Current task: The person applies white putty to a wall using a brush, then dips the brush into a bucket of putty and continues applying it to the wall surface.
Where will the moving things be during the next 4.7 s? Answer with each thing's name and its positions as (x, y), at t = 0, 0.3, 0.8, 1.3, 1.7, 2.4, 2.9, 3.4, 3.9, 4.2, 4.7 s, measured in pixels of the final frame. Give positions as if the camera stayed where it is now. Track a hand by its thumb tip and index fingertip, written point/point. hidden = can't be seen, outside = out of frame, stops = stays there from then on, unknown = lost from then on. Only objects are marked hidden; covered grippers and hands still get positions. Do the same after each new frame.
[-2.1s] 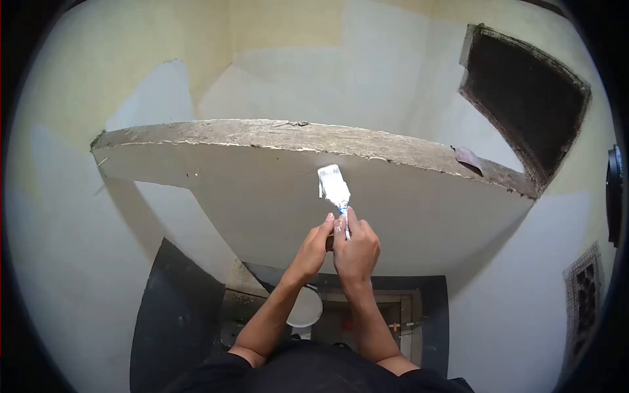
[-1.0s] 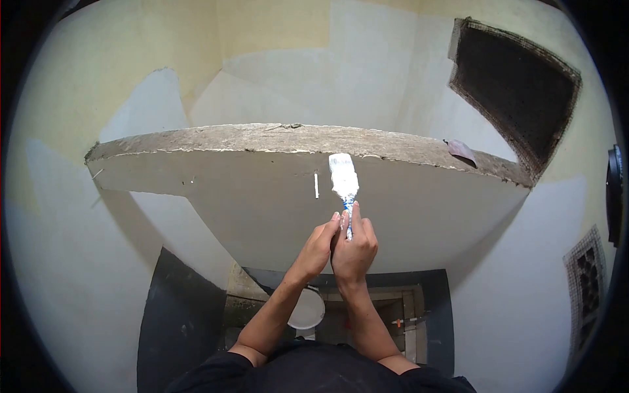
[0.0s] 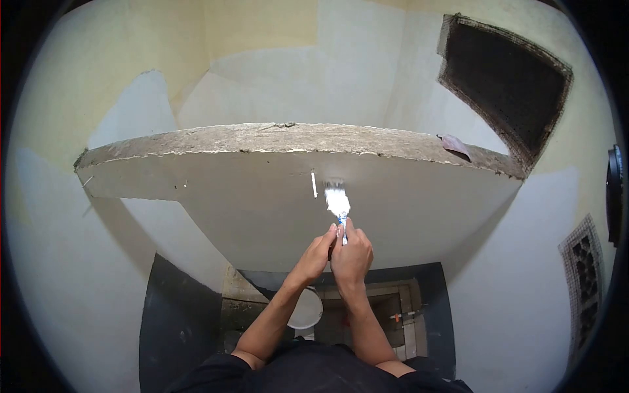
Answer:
white-coated paintbrush with blue handle: (339, 206) (340, 195) (295, 213) (297, 242) (305, 254) (328, 225) (328, 231) (341, 215) (359, 199) (359, 187) (353, 195)
left hand: (333, 226)/(345, 241) (328, 224)/(345, 240) (286, 233)/(313, 249) (291, 254)/(301, 278) (295, 267)/(300, 287) (301, 254)/(317, 262) (326, 247)/(335, 252) (344, 232)/(349, 233) (364, 229)/(367, 229) (361, 218)/(365, 218) (354, 226)/(359, 228)
right hand: (342, 228)/(350, 217) (342, 222)/(350, 211) (299, 244)/(307, 227) (301, 259)/(305, 254) (306, 267)/(298, 272) (331, 244)/(321, 245) (328, 246)/(324, 253) (342, 230)/(336, 238) (363, 223)/(352, 230) (361, 213)/(351, 221) (355, 222)/(347, 228)

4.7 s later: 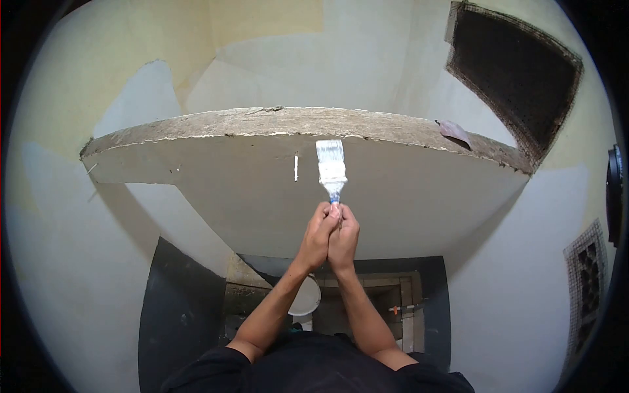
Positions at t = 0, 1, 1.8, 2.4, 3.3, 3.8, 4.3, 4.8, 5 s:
white-coated paintbrush with blue handle: (333, 179) (334, 196) (363, 182) (323, 181) (375, 186) (331, 169) (356, 171) (345, 174) (315, 180)
left hand: (332, 212)/(339, 214) (333, 223)/(339, 223) (355, 210)/(361, 210) (323, 210)/(332, 210) (365, 220)/(378, 220) (328, 209)/(340, 210) (349, 220)/(361, 213) (329, 212)/(347, 208) (316, 210)/(338, 206)
right hand: (334, 207)/(327, 213) (335, 220)/(328, 227) (357, 207)/(348, 213) (325, 205)/(319, 215) (376, 219)/(378, 208) (325, 205)/(334, 186) (358, 205)/(367, 185) (339, 210)/(351, 186) (318, 218)/(325, 192)

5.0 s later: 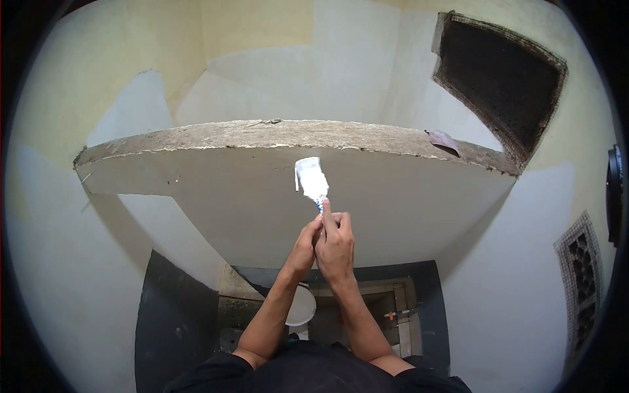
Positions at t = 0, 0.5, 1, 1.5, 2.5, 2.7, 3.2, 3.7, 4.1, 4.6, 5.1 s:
white-coated paintbrush with blue handle: (316, 190) (340, 202) (332, 223) (333, 217) (336, 215) (336, 212) (319, 243) (318, 227) (317, 223) (319, 219) (318, 240)
left hand: (318, 217)/(339, 214) (327, 223)/(342, 225) (332, 244)/(335, 252) (334, 234)/(335, 243) (338, 238)/(338, 244) (337, 241)/(338, 244) (316, 252)/(321, 265) (306, 247)/(314, 259) (303, 247)/(311, 258) (301, 246)/(309, 256) (305, 245)/(309, 247)
right hand: (320, 226)/(327, 200) (345, 226)/(337, 222) (332, 241)/(324, 240) (333, 232)/(325, 231) (338, 232)/(329, 233) (337, 235)/(329, 234) (323, 249)/(326, 250) (315, 221)/(318, 225) (315, 217)/(318, 224) (316, 211)/(319, 216) (318, 236)/(320, 234)

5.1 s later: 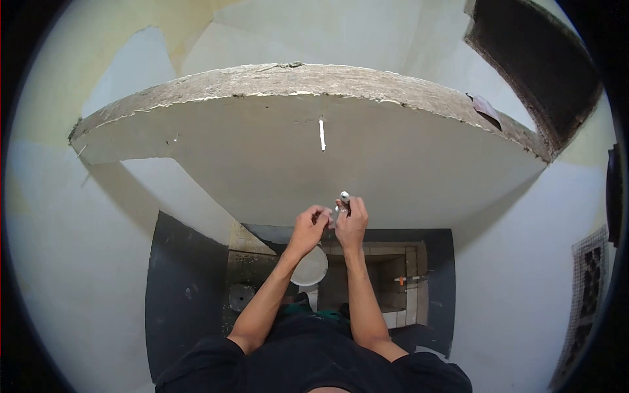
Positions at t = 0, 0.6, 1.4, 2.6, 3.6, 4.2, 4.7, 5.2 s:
white-coated paintbrush with blue handle: (341, 206) (342, 214) (370, 209) (353, 195) (321, 239) (336, 215) (348, 199) (337, 215)
left hand: (326, 212)/(330, 213) (339, 212)/(339, 205) (350, 211)/(351, 215) (354, 213)/(360, 215) (312, 252)/(314, 259) (336, 225)/(344, 233) (355, 230)/(347, 216) (343, 233)/(338, 231)
right hand: (341, 201)/(344, 200) (345, 216)/(343, 207) (370, 229)/(364, 227) (352, 209)/(345, 217) (325, 248)/(317, 256) (335, 225)/(331, 232) (351, 218)/(343, 226) (336, 230)/(334, 236)

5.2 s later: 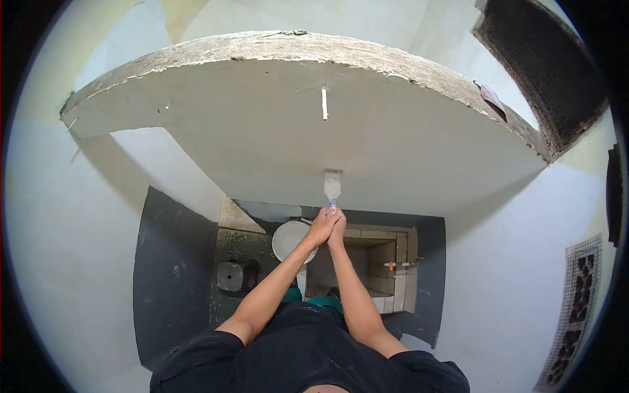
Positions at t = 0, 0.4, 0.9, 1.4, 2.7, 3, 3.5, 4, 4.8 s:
white-coated paintbrush with blue handle: (332, 194) (332, 194) (343, 188) (328, 196) (294, 251) (295, 248) (296, 249) (297, 245) (334, 235)
left hand: (337, 212)/(333, 210) (339, 208)/(333, 208) (355, 217)/(343, 206) (337, 212)/(331, 210) (290, 258)/(290, 262) (291, 256)/(290, 259) (298, 252)/(295, 255) (297, 255)/(297, 257) (320, 246)/(337, 258)
right hand: (330, 209)/(328, 215) (331, 204)/(327, 212) (346, 210)/(339, 214) (324, 209)/(322, 212) (297, 255)/(299, 253) (296, 252)/(299, 250) (299, 249)/(301, 250) (302, 250)/(300, 254) (345, 249)/(340, 259)

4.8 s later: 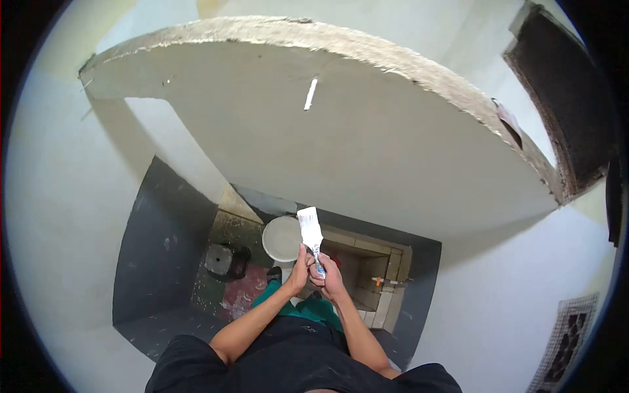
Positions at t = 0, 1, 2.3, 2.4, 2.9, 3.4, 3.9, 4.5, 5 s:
white-coated paintbrush with blue handle: (313, 238) (384, 132) (373, 155) (380, 136) (378, 129) (349, 192) (385, 151) (342, 205) (362, 177)
left hand: (299, 246)/(314, 262) (380, 181)/(376, 178) (367, 193)/(366, 191) (373, 182)/(372, 181) (370, 167)/(373, 169) (345, 210)/(348, 222) (381, 187)/(384, 190) (342, 218)/(345, 228) (358, 210)/(361, 213)
right hand: (321, 255)/(313, 264) (375, 172)/(365, 180) (366, 187)/(354, 192) (373, 173)/(360, 179) (370, 160)/(357, 168) (344, 208)/(336, 213) (380, 179)/(364, 187) (339, 216)/(330, 220) (358, 203)/(348, 205)

